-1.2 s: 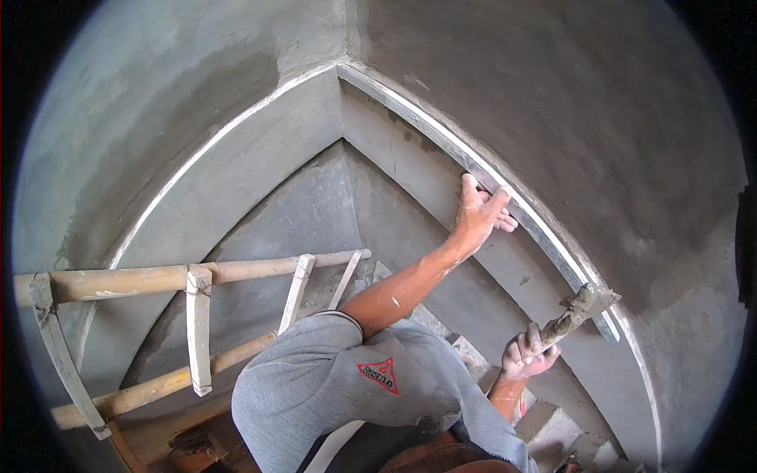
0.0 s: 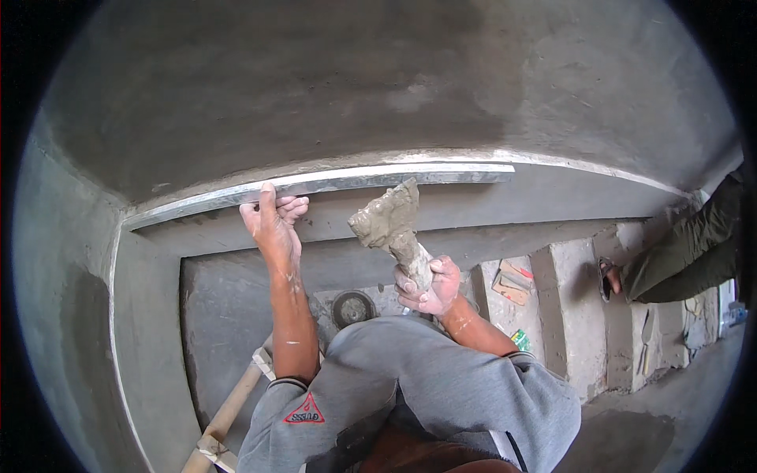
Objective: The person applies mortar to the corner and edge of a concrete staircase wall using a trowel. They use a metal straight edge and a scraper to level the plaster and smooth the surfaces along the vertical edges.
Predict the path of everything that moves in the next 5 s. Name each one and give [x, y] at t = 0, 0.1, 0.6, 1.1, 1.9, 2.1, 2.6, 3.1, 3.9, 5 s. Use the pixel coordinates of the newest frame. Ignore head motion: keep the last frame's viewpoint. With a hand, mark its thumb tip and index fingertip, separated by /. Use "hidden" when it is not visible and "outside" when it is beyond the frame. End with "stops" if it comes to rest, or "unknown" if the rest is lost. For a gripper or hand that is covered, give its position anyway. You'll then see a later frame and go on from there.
mortar-covered scraper: [400, 236] [399, 236] [407, 194] [224, 193] [194, 208] [194, 207] [186, 209] [176, 202] [238, 191] [188, 198]
long metal straight edge: [310, 183] [308, 184] [290, 187] [262, 186] [258, 180] [252, 183] [252, 183] [255, 177] [254, 183] [262, 178]
left hand: [267, 184]/[265, 193] [264, 186]/[262, 195] [263, 189]/[268, 192] [259, 189]/[276, 194] [277, 195]/[280, 195] [268, 194]/[281, 198] stops
right hand: [439, 263]/[403, 251] [438, 262]/[401, 250] [447, 234]/[407, 215] [268, 207]/[256, 182] [242, 217]/[216, 199] [248, 212]/[219, 191] [235, 210]/[201, 198] [210, 183]/[187, 179] [299, 197]/[257, 181] [226, 177]/[199, 176]

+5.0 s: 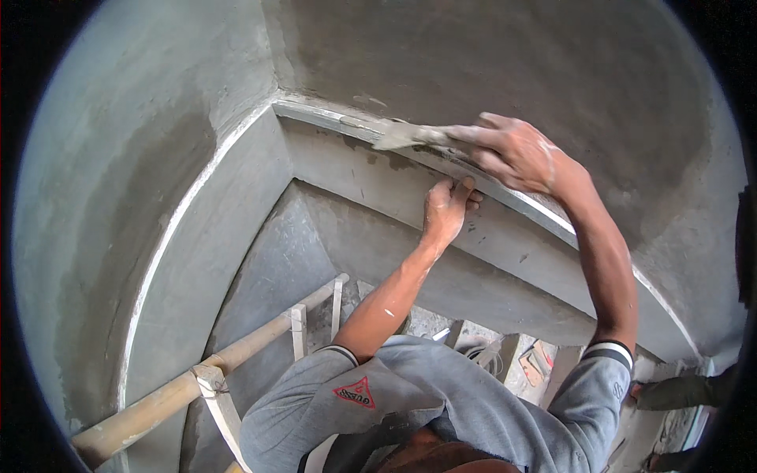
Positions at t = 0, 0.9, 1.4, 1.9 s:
mortar-covered scraper: [423, 136] [537, 209] [498, 246] [537, 232]
long metal straight edge: [466, 167] [470, 177] [475, 182] [480, 181]
left hand: [467, 179]/[470, 189] [462, 180]/[430, 174] [463, 184]/[443, 169] [464, 185]/[440, 165]
right hand: [485, 152]/[452, 128] [558, 258]/[559, 229] [482, 300]/[499, 266] [502, 268]/[527, 255]

